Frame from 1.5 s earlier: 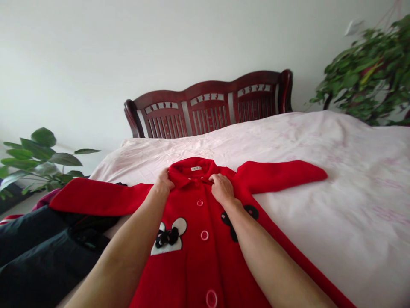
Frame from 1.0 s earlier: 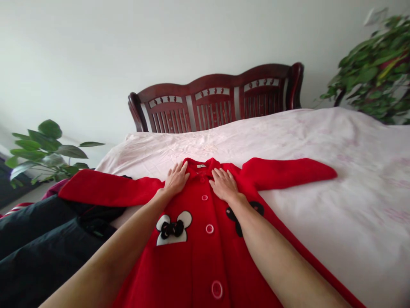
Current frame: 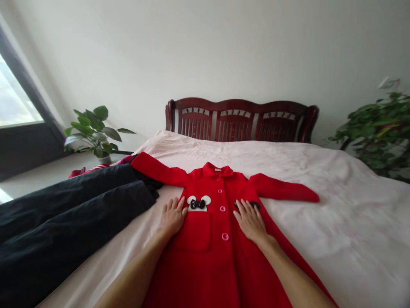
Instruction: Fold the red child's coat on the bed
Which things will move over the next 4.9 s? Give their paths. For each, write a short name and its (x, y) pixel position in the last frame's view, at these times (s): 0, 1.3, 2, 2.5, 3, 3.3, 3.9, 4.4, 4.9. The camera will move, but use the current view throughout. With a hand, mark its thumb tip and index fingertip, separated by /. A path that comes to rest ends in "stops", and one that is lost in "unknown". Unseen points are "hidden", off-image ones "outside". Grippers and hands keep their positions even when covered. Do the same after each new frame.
red child's coat: (221, 229) (221, 229) (219, 223) (221, 216) (216, 218) (218, 215) (220, 220) (220, 219) (221, 236)
left hand: (187, 208)/(184, 197) (174, 237)/(174, 222) (214, 205)/(214, 194) (215, 205)/(214, 194) (169, 177)/(164, 175) (162, 160)/(158, 161) (214, 189)/(218, 179) (228, 197)/(230, 183) (212, 216)/(216, 203)
right hand: (236, 212)/(238, 201) (281, 215)/(278, 211) (291, 192)/(296, 194) (264, 174)/(263, 169) (243, 192)/(233, 184) (243, 192)/(234, 184) (248, 191)/(244, 186) (248, 175)/(254, 167) (242, 199)/(246, 186)

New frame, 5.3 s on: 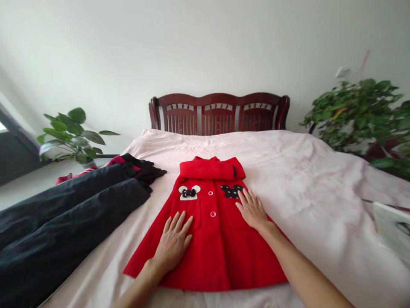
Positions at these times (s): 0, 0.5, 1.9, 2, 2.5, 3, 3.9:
red child's coat: (213, 218) (213, 218) (213, 218) (213, 218) (214, 220) (213, 193) (211, 191)
left hand: (189, 232)/(193, 216) (138, 264)/(134, 244) (168, 269)/(176, 241) (168, 269)/(177, 237) (183, 234)/(194, 225) (181, 179)/(182, 185) unknown
right hand: (238, 202)/(240, 191) (266, 234)/(271, 218) (268, 258)/(251, 242) (268, 253)/(251, 238) (247, 230)/(234, 221) (258, 190)/(247, 184) (236, 169)/(235, 169)

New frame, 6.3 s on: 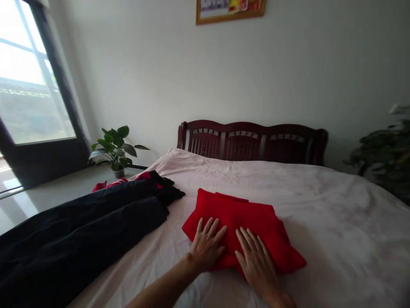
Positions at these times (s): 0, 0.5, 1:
left hand: (227, 246)/(229, 225) (195, 226)/(191, 216) (204, 215)/(201, 221)
right hand: (237, 248)/(235, 229) (279, 269)/(271, 254) (252, 265)/(232, 254)

